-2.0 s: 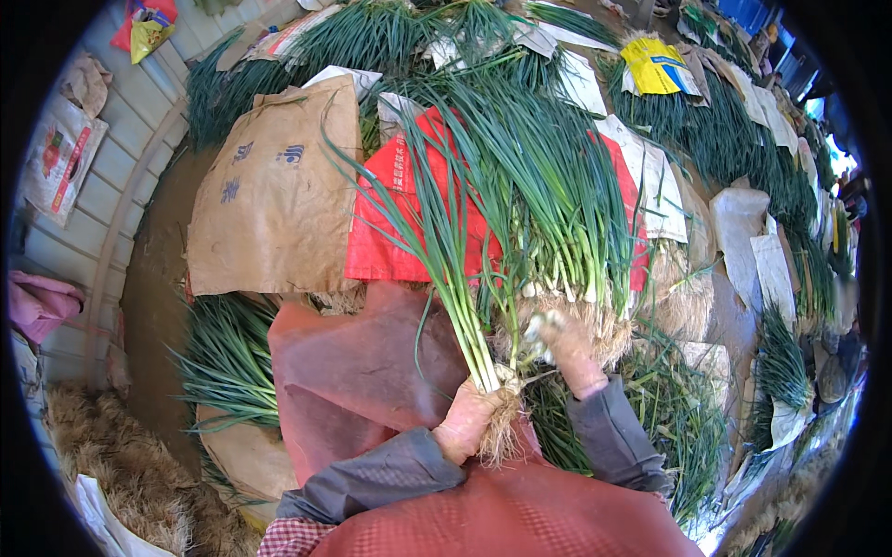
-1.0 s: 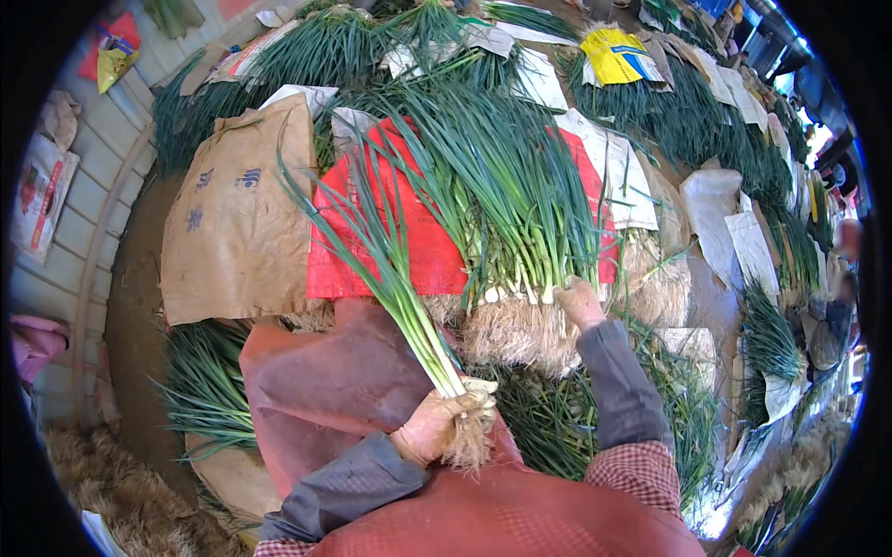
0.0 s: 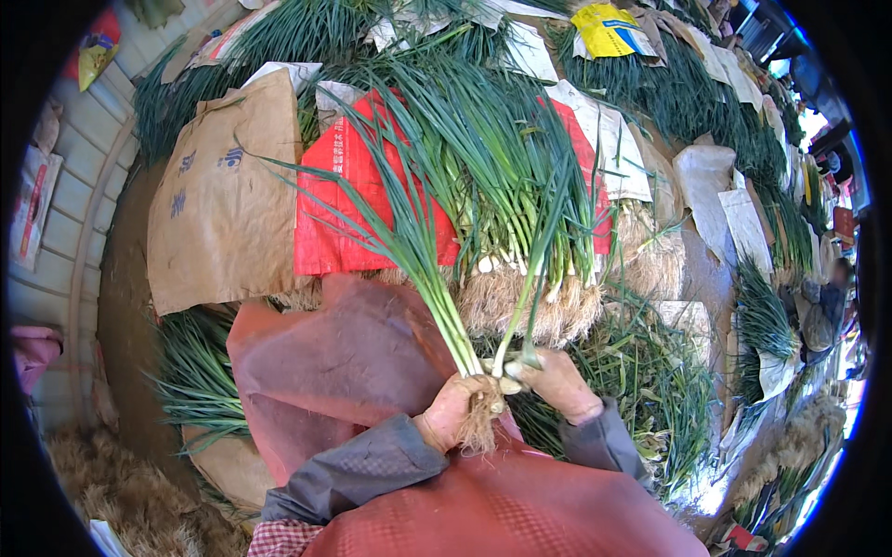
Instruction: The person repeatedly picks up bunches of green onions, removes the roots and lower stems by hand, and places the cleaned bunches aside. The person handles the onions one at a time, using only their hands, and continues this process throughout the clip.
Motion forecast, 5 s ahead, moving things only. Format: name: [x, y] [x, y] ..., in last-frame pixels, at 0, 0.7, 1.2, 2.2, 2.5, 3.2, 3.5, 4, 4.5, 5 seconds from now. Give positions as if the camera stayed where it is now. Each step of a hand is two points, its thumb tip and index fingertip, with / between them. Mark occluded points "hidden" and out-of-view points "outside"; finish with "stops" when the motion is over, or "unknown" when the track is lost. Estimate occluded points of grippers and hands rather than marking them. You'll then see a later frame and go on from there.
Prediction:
bunch of green onions: [424, 272] [416, 269] [431, 274] [434, 277] [430, 284] [441, 294] [432, 276] [322, 227] [414, 262] [406, 262]
pair of green onions: hidden [543, 230] [533, 266] [499, 270] [524, 282] [515, 293] hidden hidden hidden hidden
single green onion: hidden hidden hidden hidden hidden hidden hidden [546, 167] [492, 222] [468, 231]
left hand: [494, 376]/[508, 363] [500, 377]/[502, 362] [505, 384]/[514, 368] [501, 394]/[511, 376] [499, 396]/[507, 378] [498, 410]/[518, 380] [451, 384]/[486, 369] [317, 395]/[362, 351] [487, 351]/[495, 333] [486, 355]/[494, 340]
right hand: [518, 371]/[515, 377] [538, 292]/[549, 285] [568, 405]/[563, 409] [510, 309]/[503, 311] [579, 404]/[574, 402] [572, 418]/[567, 416] [572, 402]/[585, 380] [543, 205]/[546, 209] [510, 288]/[518, 259] [478, 291]/[479, 282]

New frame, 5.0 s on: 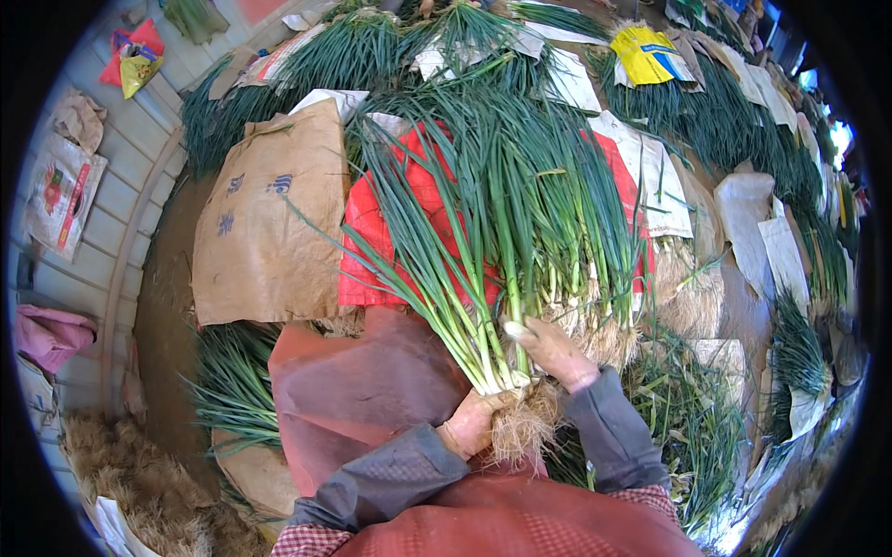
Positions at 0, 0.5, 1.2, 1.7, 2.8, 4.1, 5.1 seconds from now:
bunch of green onions: [449, 299] [437, 304] [454, 313] [463, 316] [455, 313] [455, 315] [470, 316]
single green onion: [510, 272] [504, 274] [519, 286] [495, 290] hidden hidden hidden
single green onion: hidden hidden hidden hidden [521, 290] [527, 307] hidden
left hand: [518, 393]/[528, 379] [506, 404]/[517, 390] [511, 401]/[520, 385] [497, 423]/[523, 398] [482, 416]/[504, 392] [500, 415]/[516, 395] [501, 408]/[533, 395]
right hand: [516, 331]/[518, 320] [526, 324]/[517, 323] [533, 395]/[538, 387] [597, 378]/[609, 375] [507, 341]/[504, 340] [530, 389]/[538, 394] [633, 428]/[625, 429]

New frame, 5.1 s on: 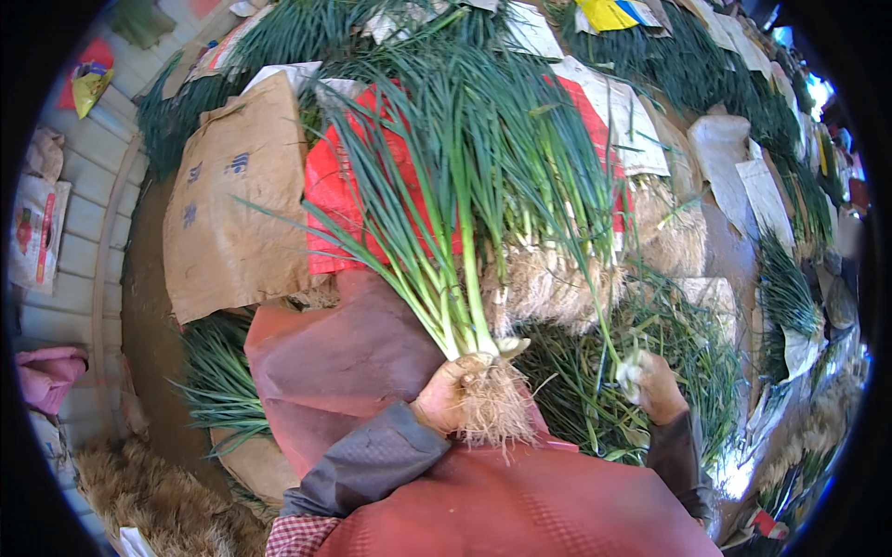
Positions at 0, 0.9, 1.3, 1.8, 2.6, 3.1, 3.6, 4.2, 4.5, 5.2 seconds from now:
bunch of green onions: [440, 267] [446, 272] [443, 274] [399, 245] [414, 260] [419, 251] [414, 260] [416, 263] [425, 263] [420, 268]
single green onion: hidden hidden [491, 233] [491, 233] [487, 205] [464, 220] [452, 239] hidden hidden hidden
single green onion: hidden hidden hidden hidden hidden [565, 189] [526, 210] [520, 233] [542, 249] [532, 243]
left hand: [486, 360]/[519, 344] [489, 361]/[511, 348] [459, 360]/[495, 345] [421, 358]/[437, 334] [466, 362]/[481, 336] [482, 354]/[497, 330] [482, 360]/[493, 340] [481, 362]/[490, 340] [479, 361]/[491, 339] [449, 375]/[490, 347]
right hand: [629, 369]/[620, 372] [560, 398]/[567, 401] [515, 405]/[511, 360] [564, 420]/[556, 390] [491, 271]/[502, 263] [555, 261]/[562, 254] [516, 310]/[527, 316] [503, 355]/[504, 346] [510, 419]/[520, 424] [547, 319]/[549, 324]

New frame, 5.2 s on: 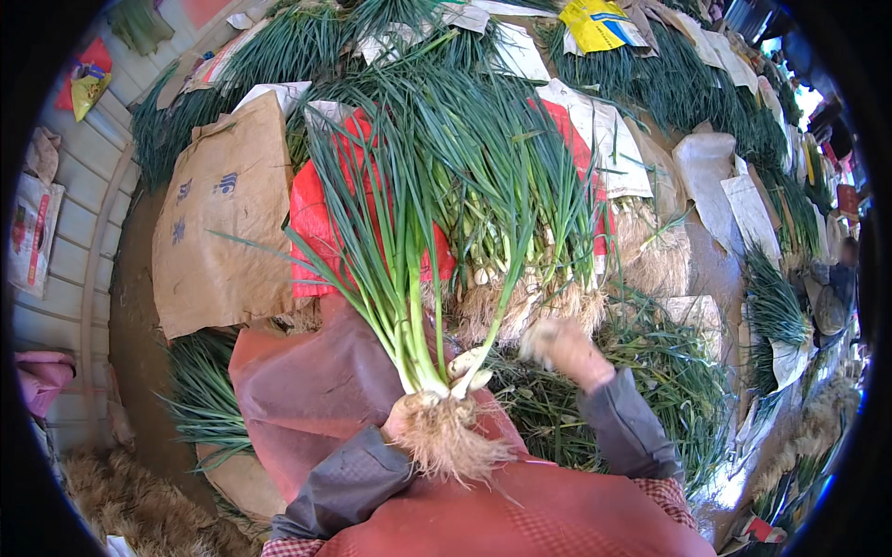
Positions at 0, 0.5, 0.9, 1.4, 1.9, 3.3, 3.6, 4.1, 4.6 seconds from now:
bunch of green onions: [404, 295] [417, 288] [399, 312] [376, 312] [384, 320] [203, 423] [205, 393] stops
single green onion: hidden [529, 244] [494, 263] [520, 268] [443, 278] hidden hidden hidden hidden
thin green onion: hidden hidden hidden hidden hidden hidden hidden [479, 179] [521, 256]
left hand: [431, 398]/[472, 372] [480, 396]/[495, 368] [486, 398]/[502, 378] [476, 392]/[489, 378] [475, 393]/[493, 384] [308, 424]/[314, 418] [314, 458]/[317, 453] [267, 346]/[269, 332] [480, 336]/[486, 324]
right hand: [530, 345]/[532, 349] [527, 311]/[520, 309] [502, 328]/[505, 322] [543, 366]/[538, 382] [547, 402]/[548, 402] [493, 345]/[493, 317] [566, 427]/[572, 425] [484, 249]/[512, 220] [565, 305]/[546, 302]

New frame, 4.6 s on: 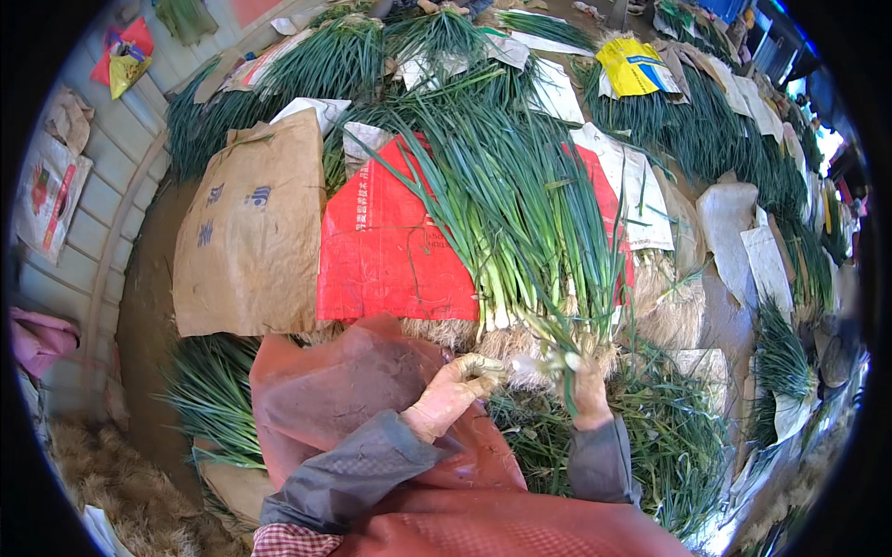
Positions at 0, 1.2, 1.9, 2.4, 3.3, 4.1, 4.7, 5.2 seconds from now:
thin green onion: [541, 306] [511, 315] [445, 329] [515, 353] [551, 394] hidden hidden hidden
thick green onion: hidden hidden hidden hidden hidden [494, 263] [524, 293] [466, 311]
left hand: [493, 381]/[500, 369] [522, 377]/[527, 365] [471, 373]/[479, 372] [529, 392]/[534, 388] [504, 403]/[511, 387] [519, 386]/[521, 367] [509, 392]/[516, 386] [485, 424]/[501, 421]
right hand: [577, 357]/[559, 352] [520, 415]/[518, 401] [587, 429]/[581, 412] [554, 437]/[543, 442] [590, 471]/[595, 471] [524, 324]/[531, 317] [504, 386]/[515, 385] [567, 436]/[572, 418]

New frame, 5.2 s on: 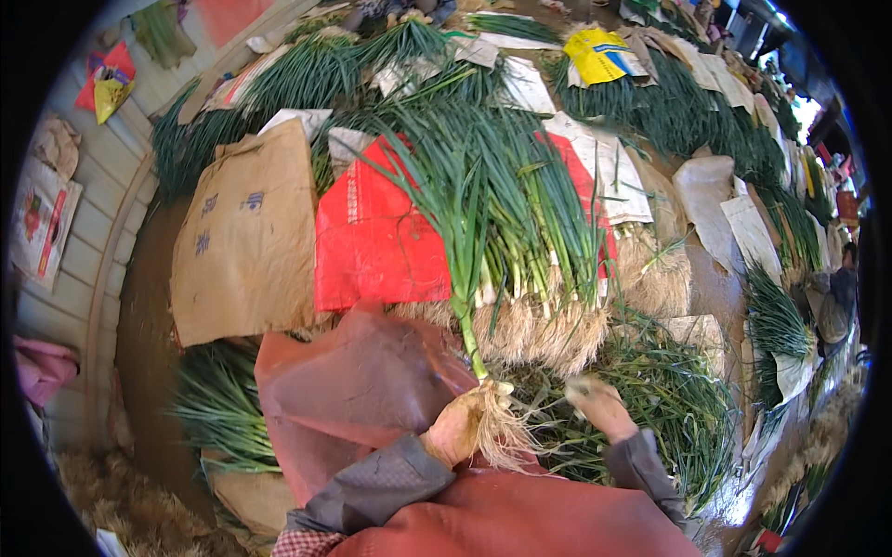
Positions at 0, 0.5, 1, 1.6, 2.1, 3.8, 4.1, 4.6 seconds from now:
thick green onion: [461, 285] [473, 297] [505, 293] [512, 289] [482, 286] [524, 292] [498, 270] [486, 297]
single green onion: hidden hidden hidden hidden hidden hidden [565, 232] [527, 287]
left hand: [491, 393]/[506, 389] [506, 410]/[517, 400] [521, 408]/[528, 398] [488, 384]/[507, 376] [491, 394]/[504, 379] [519, 384]/[535, 379] [516, 394]/[537, 381] [527, 391]/[526, 380]
right hand: [572, 402]/[575, 386] [516, 350]/[513, 367] [516, 316]/[519, 313] [524, 300]/[510, 305] [565, 411]/[572, 414] [662, 478]/[663, 473] [577, 276]/[582, 274] [521, 366]/[521, 372]

